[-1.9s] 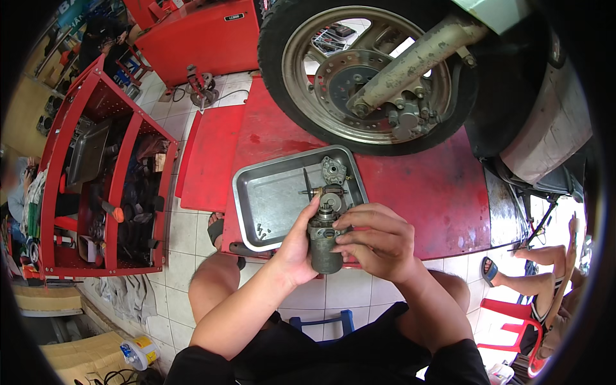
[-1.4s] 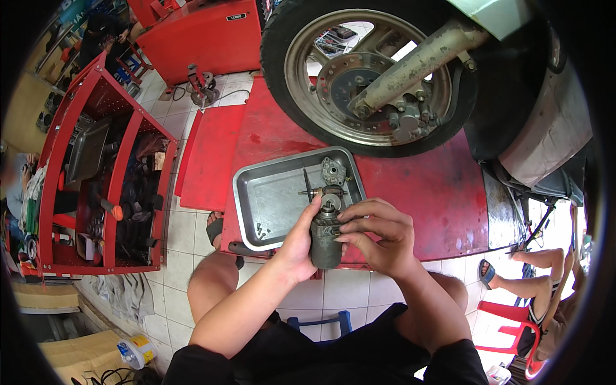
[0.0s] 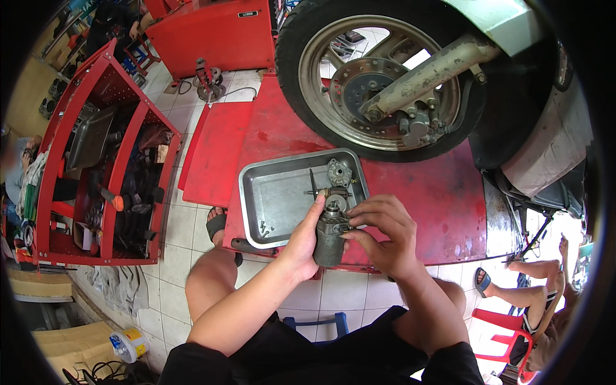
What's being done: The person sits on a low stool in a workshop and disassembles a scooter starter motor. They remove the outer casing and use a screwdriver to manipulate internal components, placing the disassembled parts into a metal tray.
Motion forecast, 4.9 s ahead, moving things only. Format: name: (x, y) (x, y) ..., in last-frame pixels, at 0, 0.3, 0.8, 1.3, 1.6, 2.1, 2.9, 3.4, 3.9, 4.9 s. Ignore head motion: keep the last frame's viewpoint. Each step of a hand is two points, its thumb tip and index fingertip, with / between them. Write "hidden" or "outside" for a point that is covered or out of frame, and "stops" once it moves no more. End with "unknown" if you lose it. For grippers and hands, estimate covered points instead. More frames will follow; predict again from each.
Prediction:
grey cylindrical starter motor: (330, 238) (332, 240) (332, 240) (305, 224) (275, 198) (287, 204) (312, 223) (312, 225) (319, 234) (322, 239)
long black screwdriver: (315, 190) (315, 190) (315, 190) (315, 190) (315, 190) (306, 196) (403, 227) (396, 238) (396, 232) (387, 242)
left hand: (316, 194)/(343, 209) (318, 197)/(347, 213) (317, 197)/(347, 211) (283, 181)/(318, 201) (250, 166)/(281, 176) (258, 166)/(295, 181) (291, 183)/(321, 202) (293, 185)/(321, 203) (304, 196)/(329, 214) (306, 202)/(331, 221)
right hand: (349, 235)/(356, 224) (346, 240)/(359, 227) (346, 238)/(358, 224) (350, 224)/(357, 209) (332, 229)/(327, 221) (335, 200)/(327, 194) (421, 223)/(421, 219) (406, 233)/(408, 231) (381, 226)/(387, 205) (370, 234)/(369, 227)

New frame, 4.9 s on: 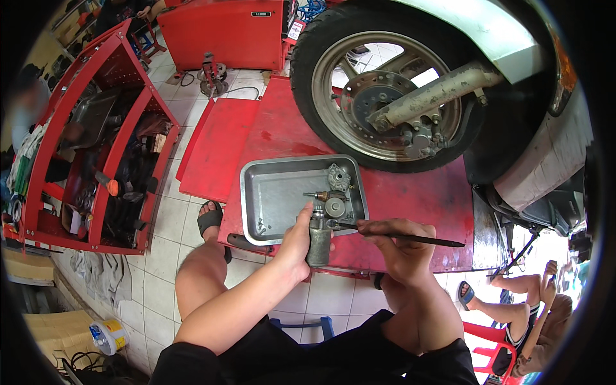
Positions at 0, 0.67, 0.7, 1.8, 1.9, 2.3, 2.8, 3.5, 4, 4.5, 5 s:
grey cylindrical starter motor: (320, 240) (321, 241) (321, 241) (273, 196) (253, 186) (233, 182) (247, 190) (286, 200) (302, 202) (331, 236) (332, 239)
long black screwdriver: (398, 236) (406, 243) (407, 243) (369, 226) (323, 222) (274, 219) (303, 218) (356, 216) (378, 207) (375, 229) (358, 228)
left hand: (307, 203)/(328, 223) (308, 205)/(331, 224) (308, 205)/(331, 224) (247, 163)/(280, 176) (225, 154)/(258, 162) (203, 150)/(237, 155) (218, 151)/(259, 160) (278, 181)/(301, 170) (291, 169)/(313, 177) (334, 204)/(347, 214) (339, 201)/(349, 213)
right hand: (370, 236)/(371, 228) (369, 238)/(367, 232) (369, 238)/(367, 233) (348, 216)/(344, 216) (322, 223)/(324, 222) (281, 229)/(287, 224) (279, 226)/(284, 219) (345, 232)/(346, 225) (355, 224)/(353, 217) (353, 233)/(355, 223) (354, 233)/(353, 225)

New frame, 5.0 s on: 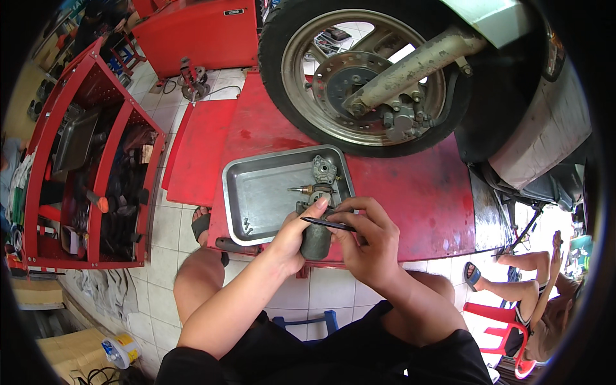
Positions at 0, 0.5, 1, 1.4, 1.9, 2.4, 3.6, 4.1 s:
long black screwdriver: (334, 225) (331, 232) (335, 233) (338, 238) (334, 241) (342, 242) (339, 246) (346, 254)
left hand: (319, 195)/(333, 206) (326, 201)/(329, 207) (326, 201)/(332, 209) (326, 203)/(334, 211) (321, 201)/(332, 211) (320, 203)/(332, 213) (312, 210)/(331, 219) (310, 210)/(333, 218)
right hand: (338, 228)/(336, 219) (343, 231)/(338, 222) (343, 229)/(337, 220) (340, 228)/(337, 218) (327, 231)/(333, 220) (326, 230)/(334, 221) (315, 243)/(327, 227) (320, 239)/(331, 229)

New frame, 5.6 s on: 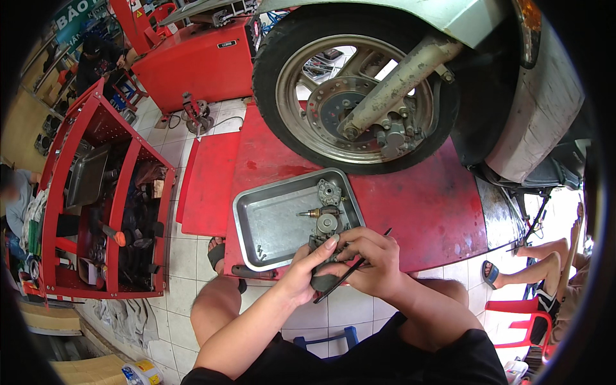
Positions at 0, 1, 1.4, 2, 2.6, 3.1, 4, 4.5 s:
grey cylindrical starter motor: (326, 267) (320, 258) (311, 255) (323, 261) (326, 265) (329, 267) (328, 266) (323, 265)
long black screwdriver: (353, 269) (387, 213) (402, 214) (407, 231) (398, 237) (396, 229) (397, 240) (395, 245)
left hand: (329, 238)/(344, 243) (311, 224)/(332, 234) (304, 218)/(322, 229) (322, 224)/(335, 235) (324, 229)/(338, 244) (328, 232)/(340, 246) (326, 233)/(339, 240) (322, 231)/(331, 243)
right hand: (326, 270)/(341, 255) (361, 221)/(363, 206) (395, 223)/(386, 217) (395, 235)/(391, 234) (369, 243)/(379, 208) (371, 242)/(384, 201) (367, 247)/(369, 243) (366, 250)/(370, 247)

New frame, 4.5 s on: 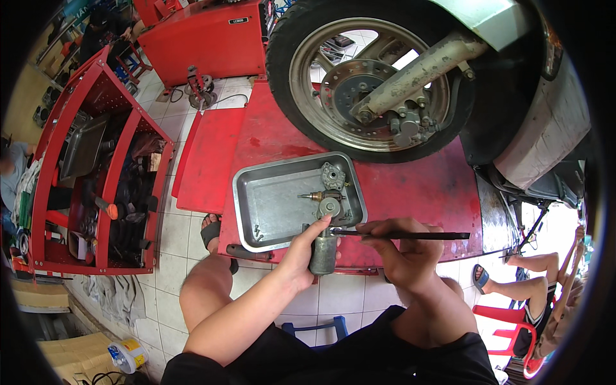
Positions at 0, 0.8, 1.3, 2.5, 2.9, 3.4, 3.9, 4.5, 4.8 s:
grey cylindrical starter motor: (323, 250) (322, 231) (319, 233) (319, 232) (316, 242) (325, 242) (331, 248) (273, 230) (206, 201)
long black screwdriver: (402, 235) (362, 224) (360, 232) (368, 218) (354, 218) (332, 233) (347, 223) (362, 204) (280, 216)
left hand: (326, 214)/(333, 228) (280, 209)/(319, 206) (277, 208)/(320, 206) (282, 221)/(311, 210) (282, 212)/(322, 220) (280, 204)/(336, 212) (307, 198)/(339, 214) (232, 180)/(286, 197) (167, 175)/(212, 170)
right hand: (372, 237)/(378, 234) (338, 248)/(352, 213) (329, 258)/(349, 211) (325, 254)/(340, 223) (334, 266)/(341, 208) (335, 273)/(332, 205) (341, 286)/(338, 218) (338, 221)/(345, 199) (289, 235)/(291, 224)

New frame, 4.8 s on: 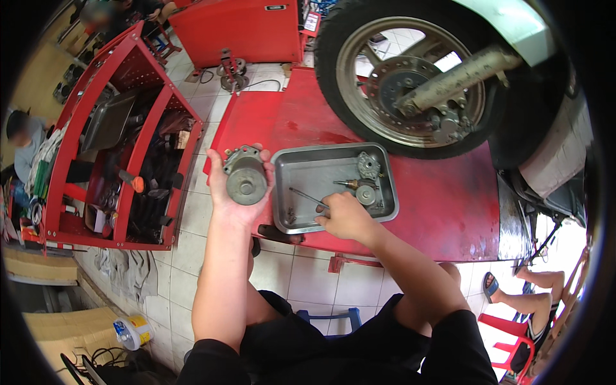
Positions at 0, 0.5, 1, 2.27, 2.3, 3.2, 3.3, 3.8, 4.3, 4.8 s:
grey cylindrical starter motor: (246, 177) (259, 184) (322, 207) (353, 217) (353, 219) (345, 223) (339, 221) (342, 239) (354, 260) (353, 258)
long black screwdriver: (314, 200) (299, 206) (374, 178) (394, 190) (393, 192) (377, 194) (383, 192) (378, 225) (387, 243) (382, 242)
left hand: (206, 148)/(256, 147) (214, 145)/(269, 150) (275, 150)/(334, 179) (308, 168)/(357, 188) (308, 169)/(357, 189) (314, 181)/(355, 192) (312, 183)/(353, 196) (329, 190)/(363, 213) (350, 203)/(377, 236) (348, 203)/(380, 233)
right hand: (321, 219)/(323, 210) (299, 219)/(301, 210) (351, 199)/(359, 197) (364, 203)/(364, 202) (364, 204)/(364, 203) (370, 201)/(377, 211) (376, 203)/(376, 204) (382, 236)/(374, 220) (391, 256)/(386, 241) (394, 254)/(387, 237)

